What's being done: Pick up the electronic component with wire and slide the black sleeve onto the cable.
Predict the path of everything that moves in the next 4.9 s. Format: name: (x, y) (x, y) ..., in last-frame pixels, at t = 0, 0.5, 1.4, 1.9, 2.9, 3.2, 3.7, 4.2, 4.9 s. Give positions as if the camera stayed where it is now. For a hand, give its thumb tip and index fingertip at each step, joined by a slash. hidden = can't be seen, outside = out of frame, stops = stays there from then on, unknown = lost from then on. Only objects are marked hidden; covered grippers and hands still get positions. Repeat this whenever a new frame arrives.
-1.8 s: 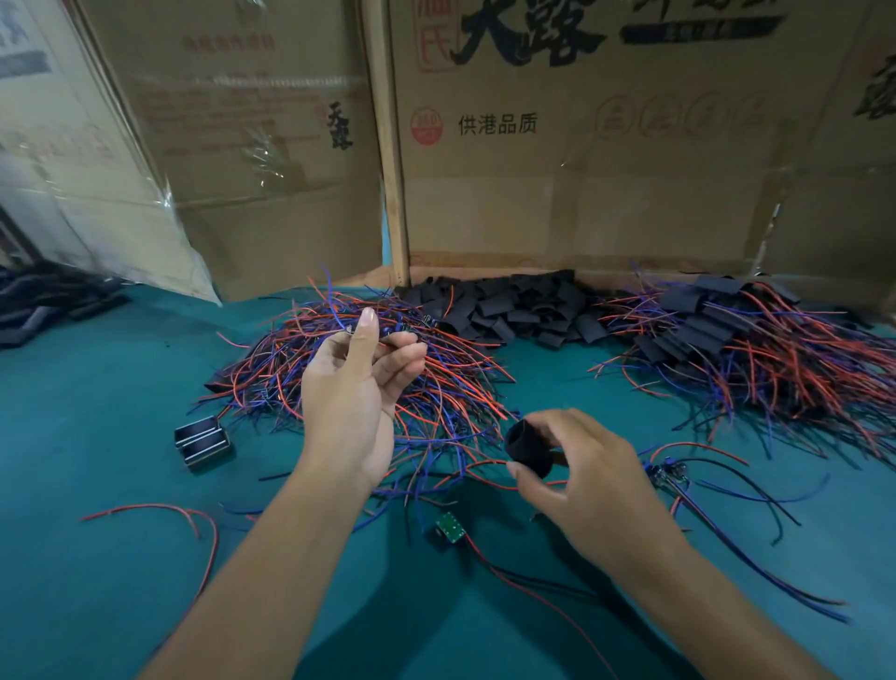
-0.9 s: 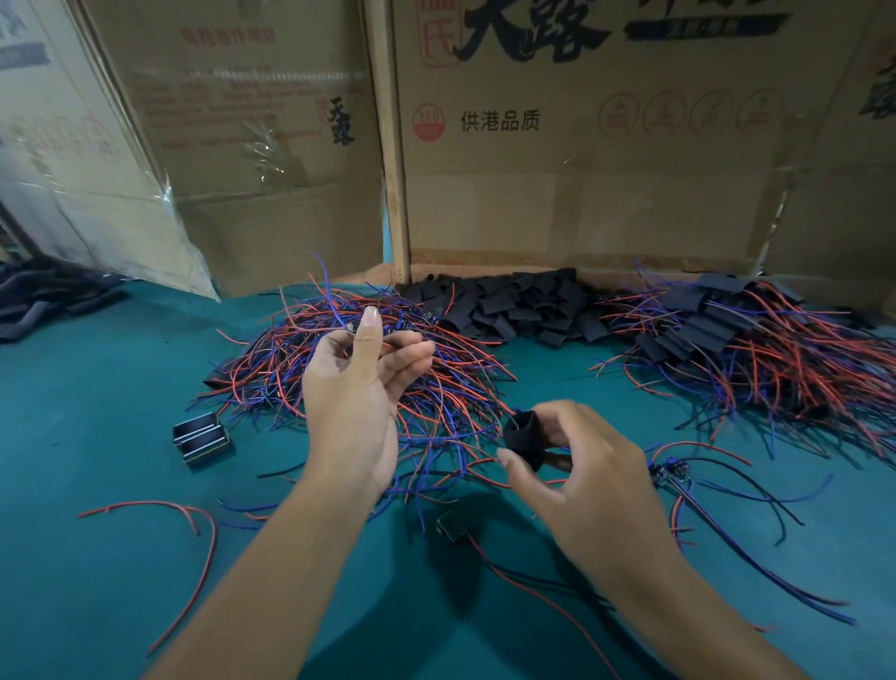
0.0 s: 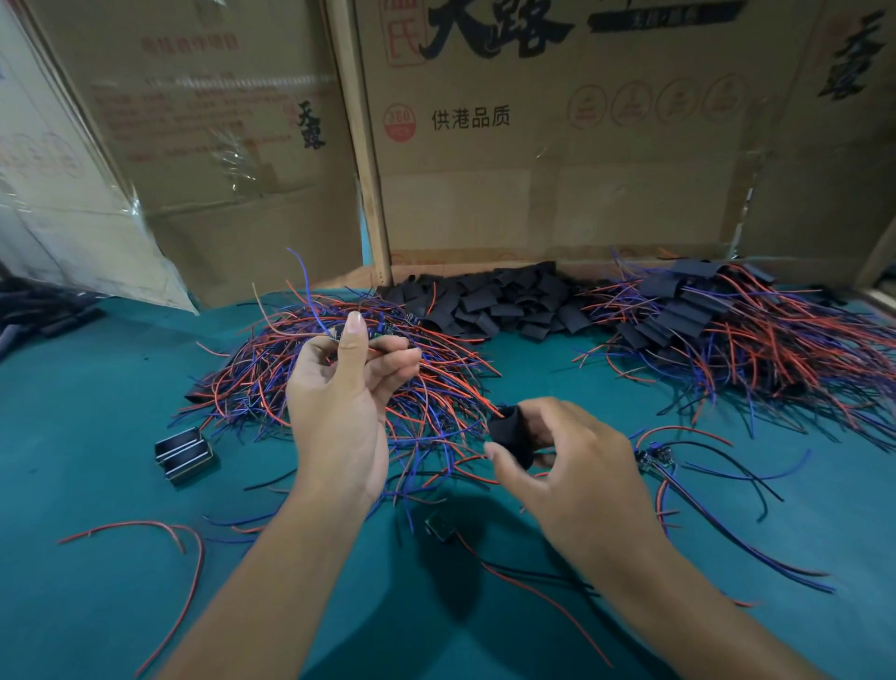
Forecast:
black sleeve: (510, 436) (527, 429) (530, 408) (525, 410) (530, 402) (532, 401) (533, 405) (623, 315) (722, 254)
small circuit board with wires: (335, 334) (395, 352) (493, 386) (499, 392) (502, 387) (507, 392) (509, 394) (610, 312) hidden
left hand: (352, 317)/(352, 340) (418, 340)/(416, 357) (487, 380)/(495, 388) (497, 397)/(496, 388) (497, 394)/(488, 382) (496, 398)/(498, 389) (496, 398)/(502, 400) (449, 380)/(452, 371) (418, 391)/(420, 400)
right hand: (488, 449)/(505, 431) (507, 439)/(518, 407) (518, 424)/(520, 380) (513, 426)/(514, 376) (520, 413)/(505, 369) (520, 416)/(503, 375) (520, 418)/(501, 394) (616, 324)/(611, 299) (544, 313)/(549, 308)

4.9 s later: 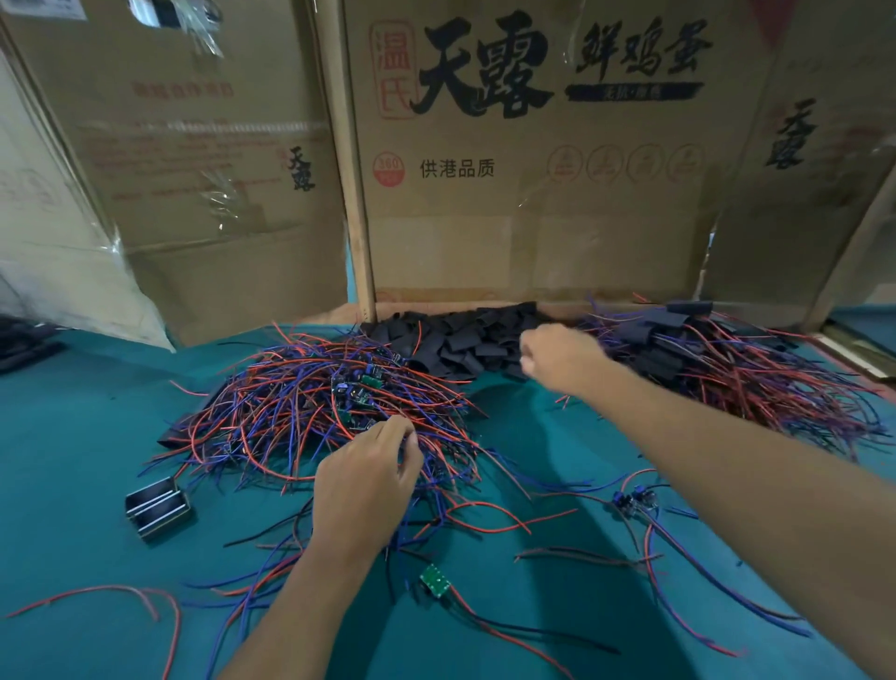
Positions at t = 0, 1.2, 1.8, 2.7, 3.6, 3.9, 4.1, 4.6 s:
black sleeve: hidden (522, 474) (540, 472) (563, 447) (526, 485) (528, 487) (530, 486) (536, 496)
small circuit board with wires: hidden hidden hidden (333, 386) (344, 402) (350, 404) stops
left hand: (409, 438)/(411, 447) (522, 501)/(515, 453) (355, 365)/(324, 369) (330, 351)/(363, 358) (338, 359)/(379, 365) (346, 366)/(384, 368) stops
right hand: (528, 356)/(532, 350) (534, 464)/(504, 488) (548, 460)/(511, 470) (561, 446)/(552, 443) (542, 482)/(504, 463) (548, 478)/(499, 469) (553, 472)/(505, 477) (559, 472)/(508, 489)

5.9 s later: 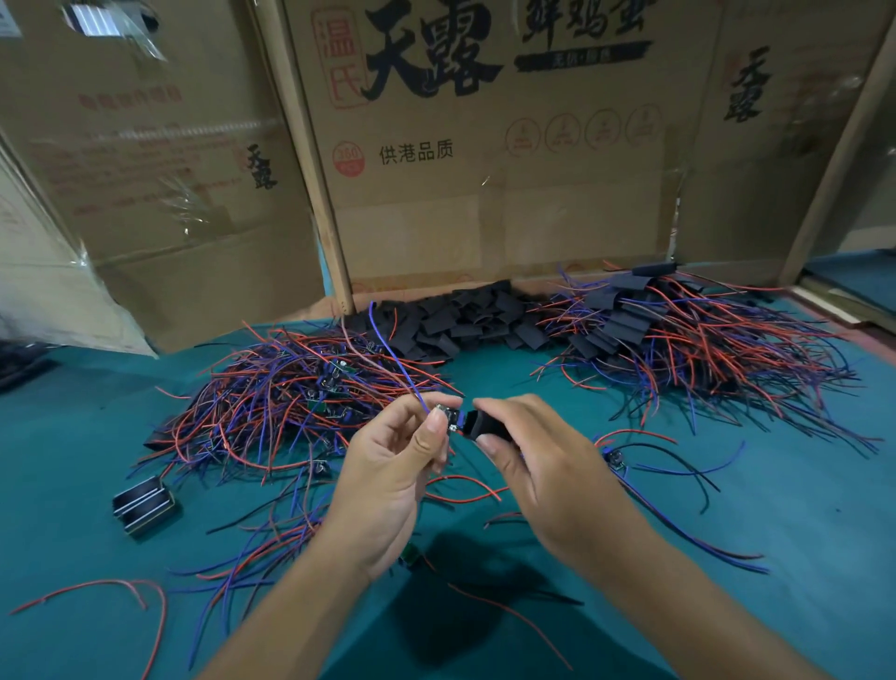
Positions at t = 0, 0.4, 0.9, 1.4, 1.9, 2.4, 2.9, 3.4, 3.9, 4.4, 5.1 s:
black sleeve: (487, 426) (484, 430) (488, 433) (489, 446) (624, 228) (642, 267) stops
small circuit board with wires: (451, 418) (461, 427) (467, 430) (470, 438) (614, 229) hidden hidden hidden hidden hidden hidden
black sleeve: hidden hidden hidden hidden hidden hidden hidden (480, 336) (470, 443) (458, 447) (469, 444)
left hand: (445, 415)/(458, 404) (464, 425)/(452, 418) (466, 437)/(463, 434) (481, 437)/(466, 445) (428, 428)/(427, 406) (383, 418)/(383, 424) (395, 421)/(396, 433) (402, 417)/(401, 415) (487, 459)/(485, 433) (481, 467)/(474, 434) (497, 471)/(465, 424)
right hand: (483, 434)/(481, 406) (484, 433)/(484, 398) (488, 436)/(487, 406) (476, 452)/(473, 431) (630, 236)/(627, 229) (485, 329)/(490, 315) (477, 327)/(469, 314) (490, 318)/(485, 329) (484, 439)/(480, 434) (477, 451)/(476, 433) (469, 456)/(464, 425)

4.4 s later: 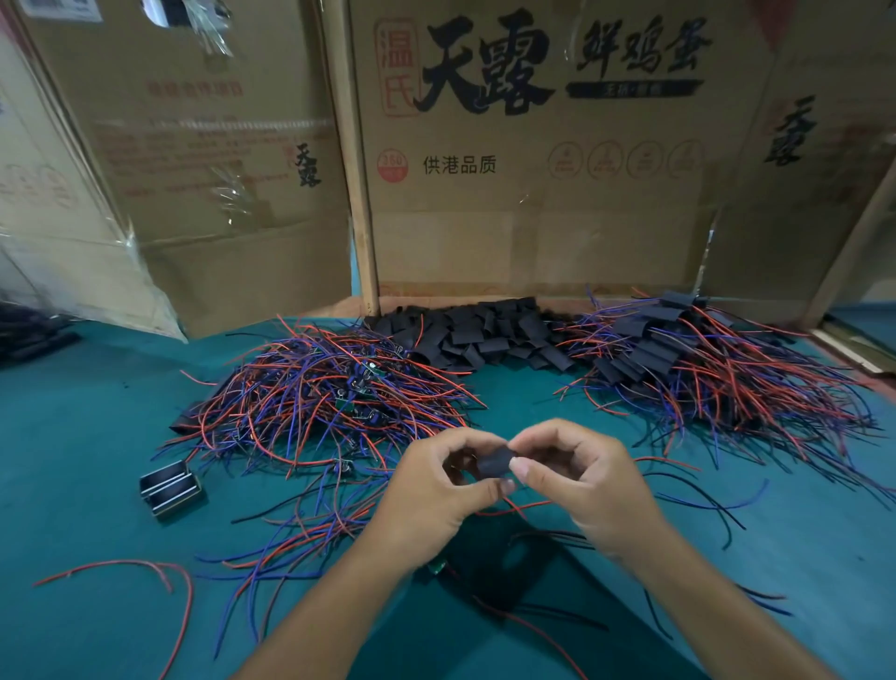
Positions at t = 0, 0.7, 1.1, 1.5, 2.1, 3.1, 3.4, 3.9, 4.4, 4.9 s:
black sleeve: (493, 461) (505, 459) (522, 450) (530, 448) (532, 450) (516, 473) (519, 474) (519, 482) (523, 458) (536, 447)
small circuit board with wires: hidden hidden (359, 368) (374, 384) (399, 349) (380, 372) (384, 367) (413, 367) (497, 422) (511, 436)
left hand: (514, 484)/(508, 450) (533, 489)/(503, 440) (356, 366)/(370, 347) (377, 388)/(387, 369) (408, 355)/(427, 351) (388, 369)/(407, 366) (395, 368)/(411, 367) (429, 381)/(438, 375) (514, 431)/(510, 427) (510, 443)/(509, 423)
right hand: (513, 467)/(513, 450) (505, 472)/(499, 440) (522, 457)/(510, 433) (526, 449)/(522, 432) (512, 468)/(521, 454) (516, 496)/(496, 461) (513, 496)/(499, 464) (506, 503)/(496, 471) (499, 470)/(501, 440) (514, 467)/(518, 428)

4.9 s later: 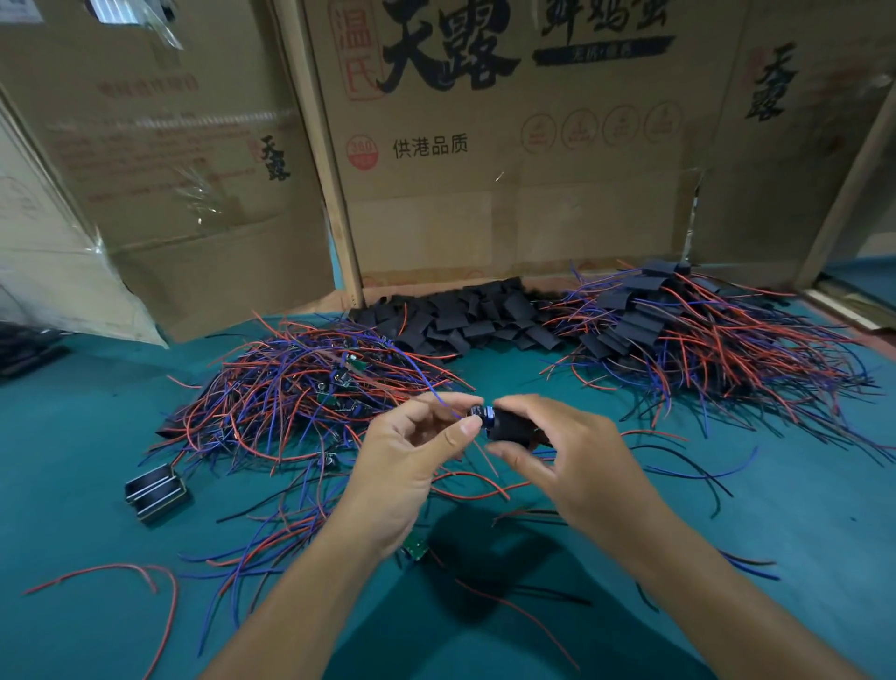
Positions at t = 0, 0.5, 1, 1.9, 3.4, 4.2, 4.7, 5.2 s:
black sleeve: (511, 426) (508, 431) (509, 433) (658, 234) hidden hidden hidden hidden
small circuit board with wires: (483, 416) (486, 425) (488, 429) (648, 233) hidden hidden hidden hidden
black sleeve: hidden hidden hidden hidden (486, 428) (528, 413) stops
small circuit board with wires: hidden hidden hidden hidden hidden (341, 368) (325, 312) (390, 292)
left hand: (479, 423)/(481, 403) (483, 436)/(483, 424) (483, 426)/(483, 426) (438, 417)/(439, 430) (492, 451)/(487, 421) (352, 386)/(345, 372) (353, 313)/(328, 315) (396, 299)/(406, 277)
right hand: (489, 448)/(492, 409) (491, 450)/(491, 413) (489, 449)/(493, 420) (661, 243)/(665, 232) (475, 449)/(476, 414) (504, 429)/(505, 411) (509, 427)/(517, 418) (507, 428)/(516, 419)

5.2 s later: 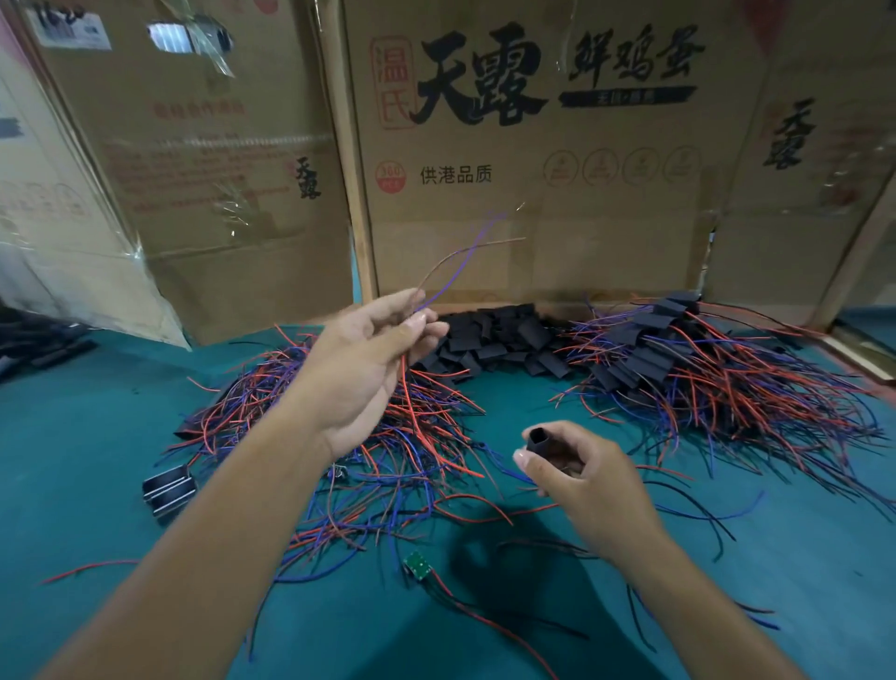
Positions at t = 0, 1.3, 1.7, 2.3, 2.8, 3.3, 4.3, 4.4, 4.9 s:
black sleeve: (543, 443) (530, 473) (527, 480) (505, 476) (517, 464) (510, 467) (523, 458) stops
small circuit board with wires: (412, 318) (376, 408) (378, 404) (468, 453) (489, 451) (487, 454) (499, 446) (500, 444) (506, 450)
left hand: (416, 325)/(427, 304) (397, 392)/(415, 379) (403, 393)/(415, 379) (467, 427)/(501, 435) (480, 428)/(508, 413) (482, 432)/(511, 420) (484, 438)/(504, 430) (489, 440)/(498, 441) (503, 449)/(493, 462)
right hand: (515, 456)/(524, 448) (520, 495)/(502, 452) (518, 502)/(502, 458) (482, 492)/(488, 462) (491, 480)/(496, 448) (492, 481)/(500, 450) (502, 466)/(514, 440) (505, 465)/(516, 439) (510, 468)/(517, 441)

